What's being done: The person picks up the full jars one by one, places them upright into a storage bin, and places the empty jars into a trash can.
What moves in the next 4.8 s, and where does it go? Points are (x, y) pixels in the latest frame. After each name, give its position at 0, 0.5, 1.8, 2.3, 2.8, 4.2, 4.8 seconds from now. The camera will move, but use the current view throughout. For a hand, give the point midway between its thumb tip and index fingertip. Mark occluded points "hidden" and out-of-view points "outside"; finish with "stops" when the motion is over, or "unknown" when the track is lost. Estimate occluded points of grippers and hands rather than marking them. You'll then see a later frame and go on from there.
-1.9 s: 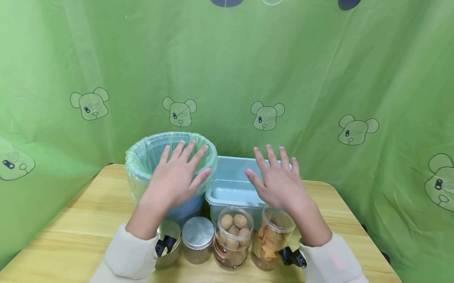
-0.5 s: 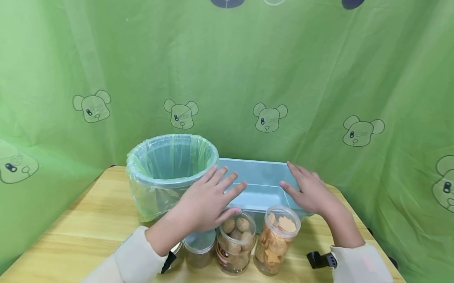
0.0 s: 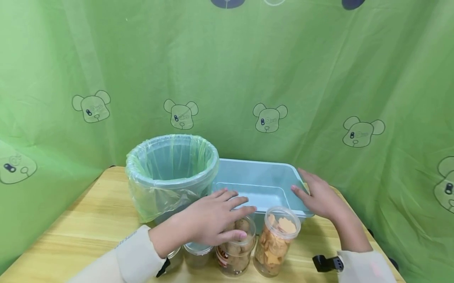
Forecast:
clear jar of walnuts: (236, 246) (236, 246) (236, 249) (235, 250) (236, 251) (237, 247) (240, 231)
left hand: (262, 220) (261, 232) (260, 239) (261, 239) (262, 239) (261, 239) (266, 220)
right hand: (304, 176) (311, 180) (312, 185) stops

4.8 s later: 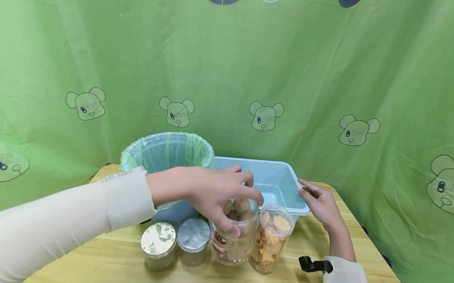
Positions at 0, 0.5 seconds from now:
clear jar of walnuts: (233, 229) (233, 204)
left hand: (260, 218) (261, 194)

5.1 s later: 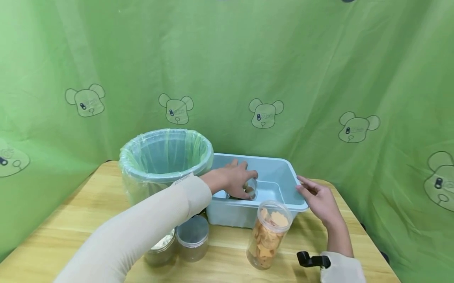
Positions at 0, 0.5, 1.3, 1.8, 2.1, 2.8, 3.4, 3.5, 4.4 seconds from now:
clear jar of orange crackers: (268, 235) (268, 235) (268, 235) (268, 235) (268, 235) (269, 235) (270, 237) (270, 236) (280, 191)
left hand: (266, 187) (270, 184) (285, 193) (295, 209) (298, 218) (298, 223) (297, 223) (298, 221) (310, 168)

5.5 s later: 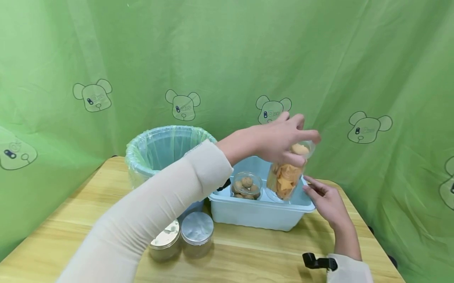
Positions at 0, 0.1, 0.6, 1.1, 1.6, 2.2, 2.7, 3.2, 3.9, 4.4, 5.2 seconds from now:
clear jar of orange crackers: (289, 169) (289, 172) (283, 182) (279, 189) (278, 190) (277, 191) (278, 191) (278, 191) (279, 188) stops
left hand: (320, 152) (320, 155) (312, 169) (306, 179) (305, 183) (303, 185) (303, 184) (304, 184) (303, 179) (293, 171) (255, 160)

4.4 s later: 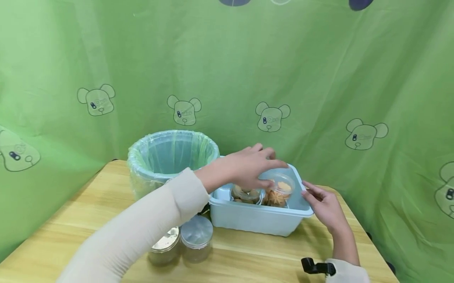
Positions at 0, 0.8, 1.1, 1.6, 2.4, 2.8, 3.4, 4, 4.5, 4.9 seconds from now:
left hand: (291, 175) (254, 164) (238, 158) (203, 147) (148, 135) (141, 142) (147, 149) stops
right hand: (312, 184) (312, 184) (312, 184) (312, 184) (312, 184) (312, 184) (312, 184) (321, 167) (264, 172) (230, 200)

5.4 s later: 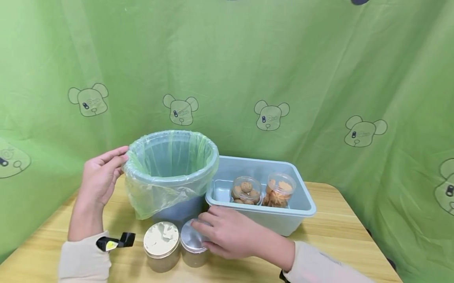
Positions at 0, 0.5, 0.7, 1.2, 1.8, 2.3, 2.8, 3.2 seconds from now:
empty clear jar with silver lid: (196, 242) (196, 242) (195, 242) (200, 244) (203, 243) (200, 232) (191, 205) (177, 173)
right hand: (208, 233) (200, 241) (199, 241) (205, 245) (209, 243) (205, 230) (194, 199) (180, 170)

